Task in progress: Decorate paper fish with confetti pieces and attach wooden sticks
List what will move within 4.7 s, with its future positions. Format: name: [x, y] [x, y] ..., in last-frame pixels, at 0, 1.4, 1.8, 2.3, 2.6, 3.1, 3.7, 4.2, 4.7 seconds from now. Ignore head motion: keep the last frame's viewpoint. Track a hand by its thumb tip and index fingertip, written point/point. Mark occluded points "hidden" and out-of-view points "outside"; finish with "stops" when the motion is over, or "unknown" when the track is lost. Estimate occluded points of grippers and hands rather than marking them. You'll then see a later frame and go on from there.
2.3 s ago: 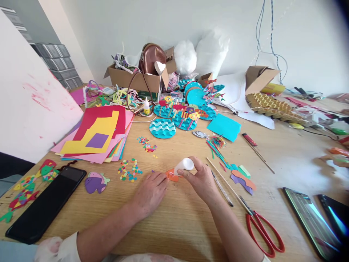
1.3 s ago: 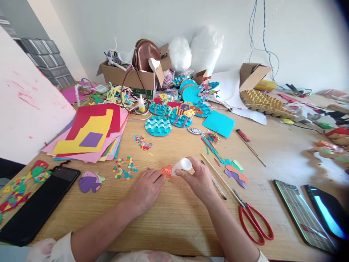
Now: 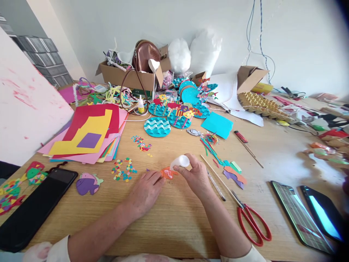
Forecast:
white glue bottle: [181, 162] [190, 160] [178, 165] [214, 119] [206, 116] [201, 118] stops
light wooden stick: [220, 180] [220, 180] [220, 180] [220, 180] [220, 180] [220, 180] [220, 180] [192, 190] [189, 188]
left hand: [161, 185]/[166, 181] [163, 185]/[168, 171] [184, 172]/[181, 162] [165, 173]/[173, 171] [159, 176]/[168, 174] [160, 175]/[169, 173] [158, 176]/[167, 175] [155, 184]/[164, 179] [157, 185]/[164, 177]
right hand: [174, 165]/[180, 167] [198, 157]/[197, 157] [182, 176]/[177, 168] [204, 127]/[207, 125] [199, 123]/[202, 121] [211, 127]/[210, 127] [228, 173]/[224, 178] [199, 196]/[190, 193] [195, 192]/[184, 187]

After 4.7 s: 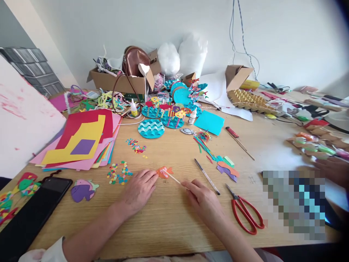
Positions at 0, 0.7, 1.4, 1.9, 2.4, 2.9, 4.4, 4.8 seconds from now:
right hand: [189, 189]/[180, 185] [190, 189]/[179, 186] [189, 185]/[178, 182] [186, 185]/[176, 182] [188, 185]/[178, 182] [188, 185]/[177, 182] [198, 187]/[188, 184] [196, 192]/[184, 189]

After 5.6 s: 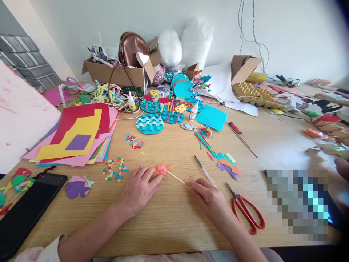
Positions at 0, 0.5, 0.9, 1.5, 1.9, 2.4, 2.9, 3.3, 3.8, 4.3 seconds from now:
light wooden stick: [186, 184] [187, 187] [185, 187] [182, 189] [182, 190] [184, 188] [179, 188] [178, 185] [180, 179] [178, 179]
right hand: [195, 189]/[184, 185] [197, 191]/[185, 188] [194, 190]/[183, 186] [190, 193]/[180, 189] [191, 195]/[181, 191] [191, 192]/[181, 188] [188, 193]/[177, 189] [186, 188]/[177, 185] [186, 183]/[176, 179] [186, 183]/[176, 179]

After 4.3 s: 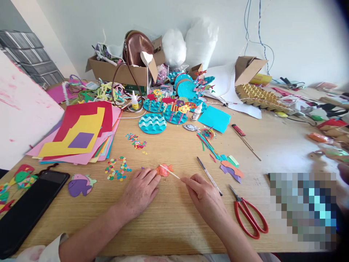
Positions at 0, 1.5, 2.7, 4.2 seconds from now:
light wooden stick: [181, 180] [184, 180] [190, 188] [190, 189]
right hand: [188, 184]/[178, 180] [190, 184]/[181, 181] [198, 192]/[188, 188] [200, 193]/[188, 188]

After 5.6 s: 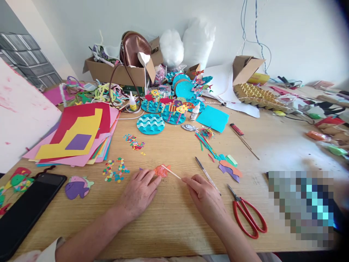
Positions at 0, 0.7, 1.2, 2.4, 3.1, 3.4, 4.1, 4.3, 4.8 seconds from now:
light wooden stick: [183, 180] [180, 184] [179, 180] [180, 186] [181, 186] [182, 188] [179, 189] [184, 189] [185, 187]
right hand: [190, 184]/[180, 181] [188, 188]/[178, 184] [186, 185]/[177, 181] [189, 190]/[179, 186] [190, 190]/[179, 187] [190, 192]/[180, 188] [188, 193]/[178, 189] [192, 193]/[181, 189] [193, 191]/[183, 187]

